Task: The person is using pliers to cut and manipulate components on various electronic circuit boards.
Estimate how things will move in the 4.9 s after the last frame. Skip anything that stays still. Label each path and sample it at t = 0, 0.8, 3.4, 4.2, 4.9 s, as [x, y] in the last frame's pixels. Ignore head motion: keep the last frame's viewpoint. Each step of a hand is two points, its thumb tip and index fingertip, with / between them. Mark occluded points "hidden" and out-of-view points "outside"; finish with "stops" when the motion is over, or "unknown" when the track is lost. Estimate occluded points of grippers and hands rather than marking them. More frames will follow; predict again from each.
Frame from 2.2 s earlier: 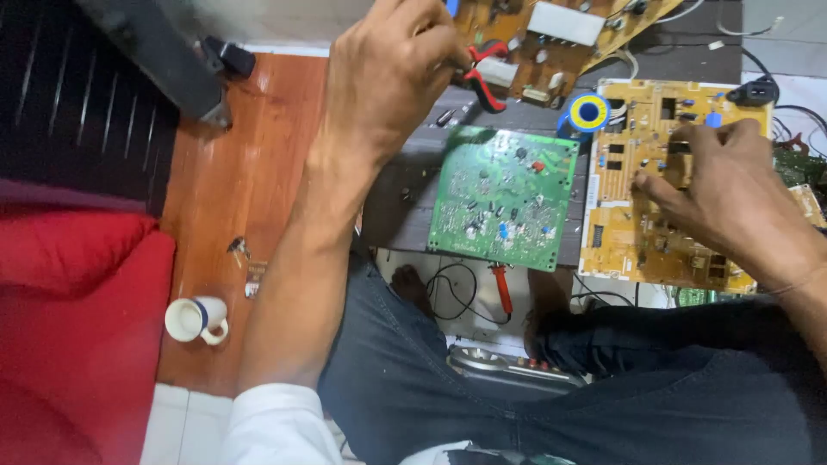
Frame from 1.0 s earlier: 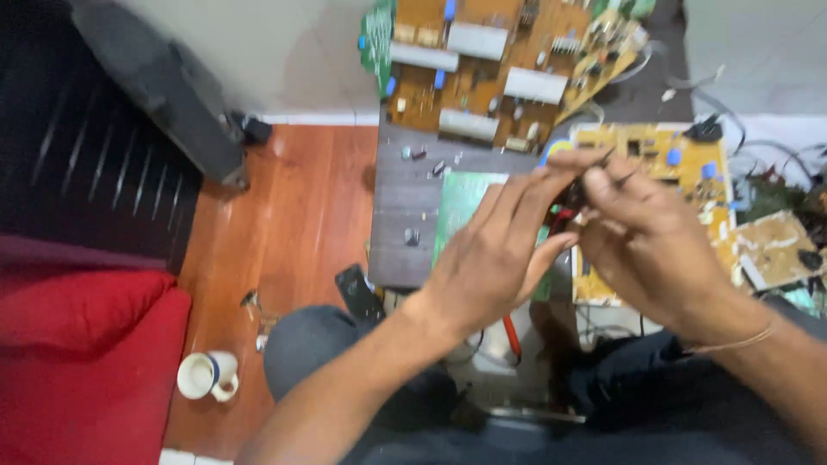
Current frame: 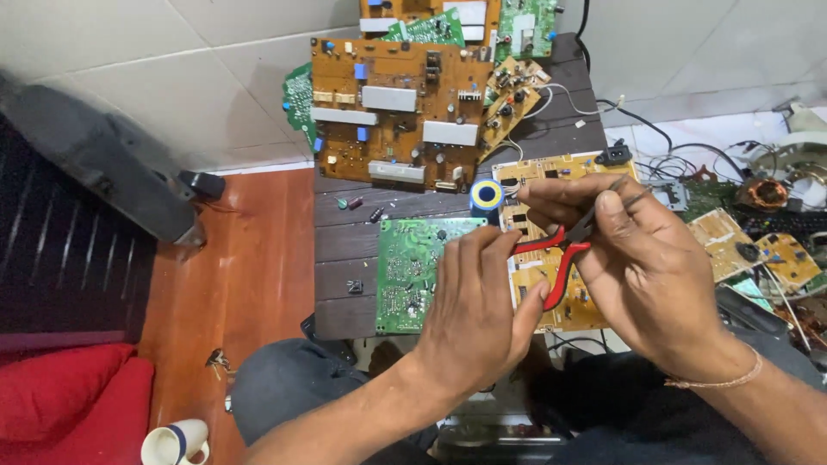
red-handled needle-nose pliers: [575, 236] [568, 227] [517, 283] [512, 330] [513, 327]
yellow circuit board with blue capacitors: [571, 239] [571, 239] [571, 239] [571, 239] [555, 247]
left hand: [544, 286]/[516, 233] [533, 273]/[504, 211] [520, 324]/[516, 324] [512, 351]/[542, 361] [517, 345]/[534, 368]
right hand: [607, 199]/[569, 193] [609, 187]/[580, 177] [747, 446]/[731, 446] [561, 230]/[566, 209] [568, 222]/[603, 182]

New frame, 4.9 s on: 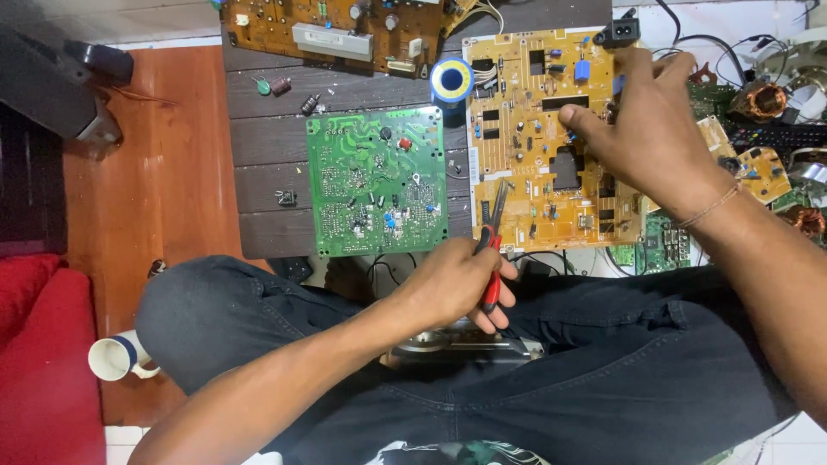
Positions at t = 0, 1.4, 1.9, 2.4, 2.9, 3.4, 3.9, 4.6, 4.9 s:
red-handled needle-nose pliers: [490, 238] [488, 221] [482, 200] [490, 235] [483, 229] [484, 229] [475, 221] [481, 239] [482, 234]
left hand: [493, 258]/[509, 282] [485, 224]/[498, 245] [491, 193]/[500, 226] [492, 241]/[506, 269] [485, 234]/[503, 262] [484, 235]/[498, 262] [475, 217]/[485, 241] [477, 245]/[498, 267] [481, 240]/[495, 260]
right hand: [571, 111]/[625, 55] [525, 172]/[614, 56] [523, 172]/[596, 57] [526, 170]/[524, 122] [504, 181]/[502, 173] stops

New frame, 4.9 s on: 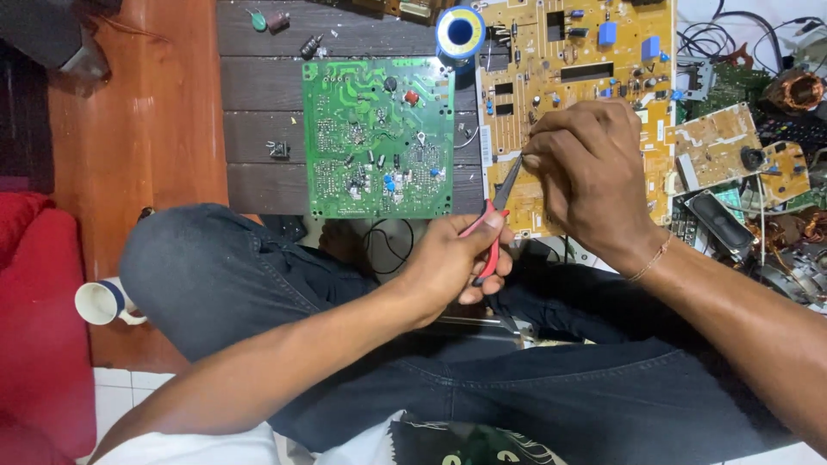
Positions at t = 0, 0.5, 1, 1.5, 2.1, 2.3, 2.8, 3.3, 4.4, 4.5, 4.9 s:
red-handled needle-nose pliers: [496, 212] [487, 189] [495, 220] [502, 217] [497, 181] [513, 172] [500, 211] stops
left hand: [495, 218]/[507, 241] [490, 181]/[492, 211] [499, 226]/[513, 248] [501, 217]/[522, 241] [492, 171]/[505, 186] [508, 152]/[527, 167] [500, 227]/[518, 236] [496, 222]/[514, 237] [490, 225]/[518, 243] [491, 225]/[516, 244] [495, 225]/[510, 246]

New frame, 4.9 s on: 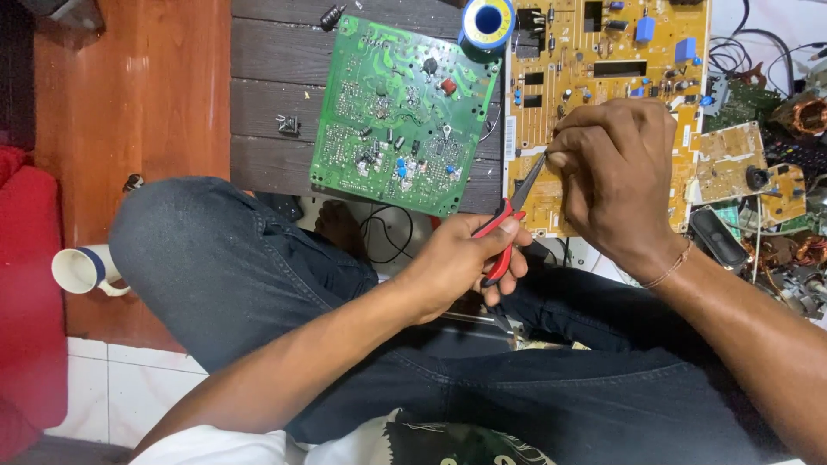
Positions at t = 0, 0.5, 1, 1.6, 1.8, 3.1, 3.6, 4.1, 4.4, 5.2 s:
red-handled needle-nose pliers: [512, 212] [515, 195] [574, 184] [420, 11] [349, 1] [361, 2] [537, 223] [544, 233] [544, 233] [528, 244]
yellow circuit board with blue capacitors: [605, 112] [606, 113] [610, 107] [603, 105] [586, 108] [616, 109] stops
left hand: [511, 224]/[523, 247] [517, 201]/[529, 212] [570, 158]/[588, 196] outside/[477, 11] outside [366, 15]/[405, 31] [531, 244]/[541, 253] [542, 256]/[546, 262] [542, 255]/[549, 262] [521, 268]/[525, 282]
right hand: [559, 147]/[560, 152] [564, 142]/[560, 143] [562, 145]/[581, 129] [570, 121]/[583, 118] [558, 102]/[571, 108] [629, 30]/[628, 13] [653, 175]/[675, 163] [608, 204]/[625, 194] [608, 201]/[621, 199] [612, 220]/[616, 203]

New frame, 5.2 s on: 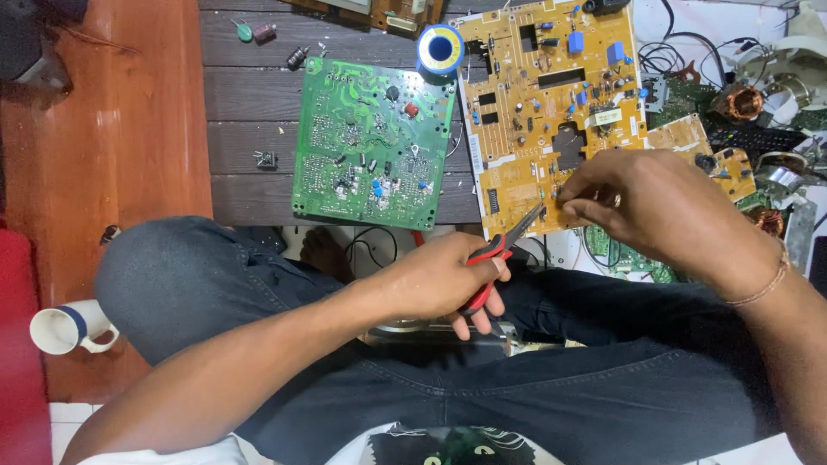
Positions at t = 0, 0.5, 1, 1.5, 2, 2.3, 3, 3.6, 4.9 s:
red-handled needle-nose pliers: [499, 247] [498, 246] [500, 241] [498, 239] [498, 237] [501, 235] [502, 229] [517, 227] [548, 194]
yellow circuit board with blue capacitors: [553, 119] [553, 119] [553, 119] [553, 119] [553, 119] [553, 119] [551, 104] [545, 110] [549, 99]
left hand: [495, 271]/[501, 284] [492, 268]/[490, 284] [496, 262]/[496, 273] [496, 262]/[495, 277] [500, 253]/[502, 272] [500, 253]/[500, 269] [505, 241]/[504, 265] [524, 243]/[513, 266] [559, 187]/[563, 220]
right hand: [572, 215]/[574, 199] [550, 230]/[568, 222] [554, 221]/[565, 223] [554, 221]/[564, 227] [554, 222]/[562, 228] [551, 222]/[561, 227] [616, 118]/[651, 94] [575, 125]/[632, 80] [579, 116]/[637, 71]

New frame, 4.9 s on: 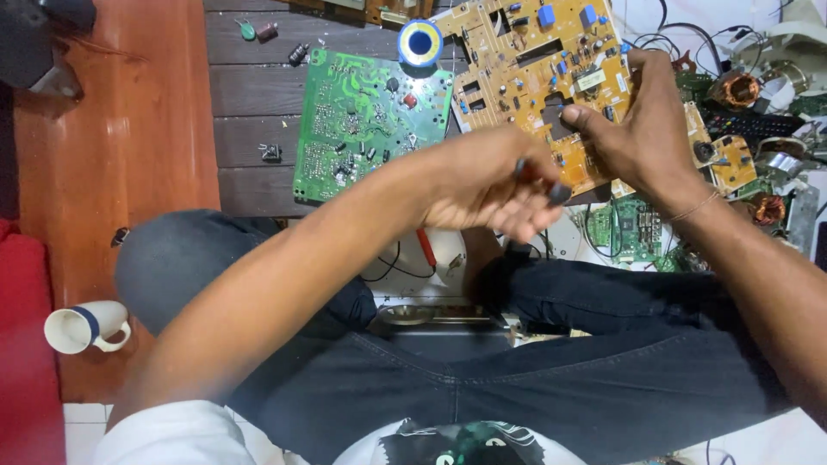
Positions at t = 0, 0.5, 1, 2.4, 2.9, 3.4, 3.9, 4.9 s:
red-handled needle-nose pliers: [540, 181] [508, 208] [501, 197] hidden hidden [499, 195] [490, 213] [514, 220]
left hand: [550, 174]/[555, 205] [511, 214]/[507, 246] [491, 210]/[471, 216] [500, 214]/[497, 220] [557, 184]/[546, 201] [472, 217]/[466, 219] [477, 224]/[460, 229] [516, 230]/[518, 255]
right hand: [570, 111]/[623, 65] [567, 113]/[616, 67] [565, 114]/[612, 72] [550, 153]/[627, 57] [560, 146]/[621, 58] [546, 151]/[616, 58] [545, 145]/[606, 71] [544, 139]/[603, 79]

